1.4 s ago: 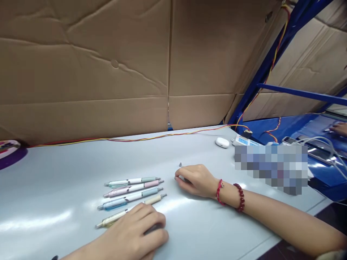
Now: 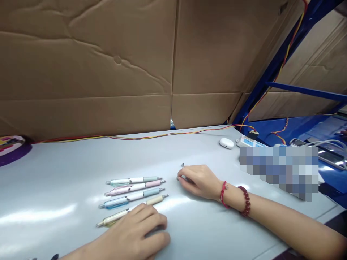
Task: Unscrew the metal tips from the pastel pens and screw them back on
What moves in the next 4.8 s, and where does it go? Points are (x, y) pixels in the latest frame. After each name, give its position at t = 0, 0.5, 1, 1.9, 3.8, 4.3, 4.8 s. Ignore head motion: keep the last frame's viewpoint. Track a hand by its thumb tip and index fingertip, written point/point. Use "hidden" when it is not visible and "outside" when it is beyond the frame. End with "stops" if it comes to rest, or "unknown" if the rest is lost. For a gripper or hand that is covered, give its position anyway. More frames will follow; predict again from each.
pastel yellow pen: (132, 211) (132, 211) (132, 211) (137, 209) (146, 224) stops
metal pen tip: hidden hidden hidden (187, 167) (176, 209) (175, 209) (176, 212)
left hand: (153, 237)/(165, 247) (151, 235)/(164, 246) (155, 236)/(164, 246) (145, 206)/(145, 204) (159, 223)/(163, 221) (159, 223)/(164, 221) (160, 225)/(166, 222)
right hand: (182, 177)/(181, 181) (182, 180)/(181, 183) (182, 179)/(181, 182) (192, 170)/(189, 173) (174, 214)/(174, 213) (174, 215)/(177, 215) (174, 218)/(177, 215)

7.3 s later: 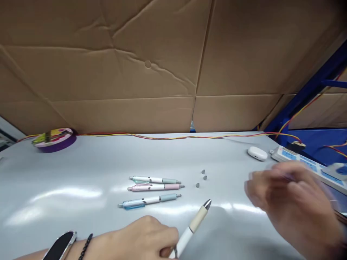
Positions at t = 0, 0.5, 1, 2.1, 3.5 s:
pastel yellow pen: (183, 240) (184, 232) (181, 225) (154, 168) (154, 169)
pastel blue pen: (150, 201) (150, 201) (150, 201) (150, 199) (164, 225)
metal pen tip: (208, 204) (207, 206) (210, 204) (175, 164) (176, 164)
metal pen tip: (205, 178) (205, 178) (205, 178) (203, 177) (198, 215)

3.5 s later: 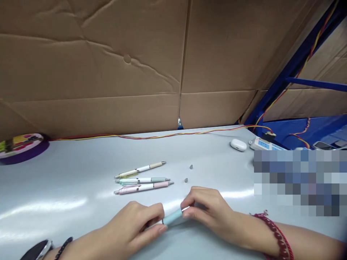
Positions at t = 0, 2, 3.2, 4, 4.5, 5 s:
pastel blue pen: (152, 225) (156, 221) (141, 168) (144, 173) stops
pastel pink pen: (144, 188) (144, 188) (144, 188) (154, 192) (154, 196) (156, 199)
metal pen tip: (185, 210) (191, 193) (166, 162) (168, 172) stops
metal pen tip: (191, 167) (191, 167) (186, 167) (199, 157) (186, 184) (186, 186)
left hand: (167, 226)/(152, 234) outside/(127, 255) (144, 184)/(154, 166) (149, 193)/(146, 197) (152, 200)/(146, 206) (152, 203)/(146, 208)
right hand: (183, 212)/(184, 213) (209, 176)/(201, 185) (190, 169)/(186, 172) (198, 160)/(197, 159) (191, 185)/(186, 183) (191, 186)/(185, 186)

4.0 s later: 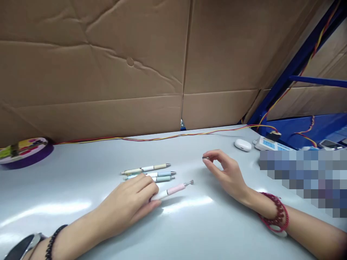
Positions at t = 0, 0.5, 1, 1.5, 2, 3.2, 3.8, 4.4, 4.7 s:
pastel pink pen: (160, 195) (161, 199) (163, 202) (164, 211) (167, 228) (167, 223) (168, 226) (167, 227) (173, 221)
metal pen tip: (205, 158) (193, 186) (193, 188) (193, 199) (202, 216) (197, 208) (198, 218) (197, 218) (202, 201)
left hand: (155, 196)/(152, 200) (158, 202)/(152, 210) (159, 206)/(153, 212) (165, 216)/(152, 222) (171, 221)/(158, 243) (169, 211)/(163, 241) (169, 214)/(164, 242) (169, 215)/(168, 232) outside
right hand: (203, 161)/(202, 160) (197, 187)/(192, 185) (197, 188)/(192, 188) (196, 200)/(190, 199) (208, 222)/(203, 218) (198, 226)/(190, 203) (197, 225)/(204, 223) (198, 224)/(208, 223) (205, 202)/(211, 211)

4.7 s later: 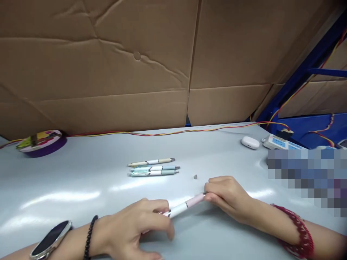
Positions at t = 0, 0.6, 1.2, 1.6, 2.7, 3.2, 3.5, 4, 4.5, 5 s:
pastel pink pen: (177, 210) (153, 161) (151, 157) (153, 161) (156, 164) stops
pastel green pen: (153, 173) (153, 173) (153, 173) (153, 173) (161, 189) (163, 194) (162, 198) (162, 202) (164, 200) (164, 200)
metal pen tip: (205, 194) (177, 155) (161, 144) (168, 149) (177, 162) stops
metal pen tip: (195, 176) (195, 176) (196, 177) (197, 178) (200, 181) (188, 186) (189, 189) (190, 194) stops
left hand: outside/(168, 247) (145, 164)/(156, 163) (153, 173)/(156, 171) (147, 172)/(155, 178) (161, 189)/(157, 198) (163, 194)/(158, 200) (166, 197)/(157, 204) (169, 198)/(157, 209) stops
right hand: (209, 195)/(214, 204) (198, 180)/(191, 177) (200, 179)/(193, 181) (201, 181)/(194, 183) (205, 182)/(202, 181) (194, 188)/(189, 187) (193, 193)/(189, 191) (191, 194)/(190, 197) (193, 194)/(193, 198) (194, 196)/(191, 197)

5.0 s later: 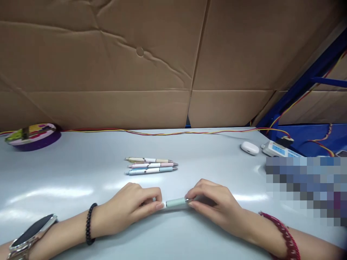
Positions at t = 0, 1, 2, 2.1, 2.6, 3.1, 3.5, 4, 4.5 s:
left hand: (164, 203)/(153, 212) (165, 200)/(155, 211) (165, 202)/(156, 212) (165, 204)/(156, 212) (165, 205)/(157, 212) (165, 205)/(157, 212) (165, 205)/(157, 211) (156, 198)/(162, 198) (161, 200)/(162, 200)
right hand: (191, 202)/(188, 202) (189, 201)/(187, 200) (189, 203)/(186, 198) (189, 202)/(193, 211) (188, 206)/(187, 203) (187, 205)/(189, 207) (188, 204)/(194, 212) (188, 198)/(198, 212) (186, 206)/(200, 215)

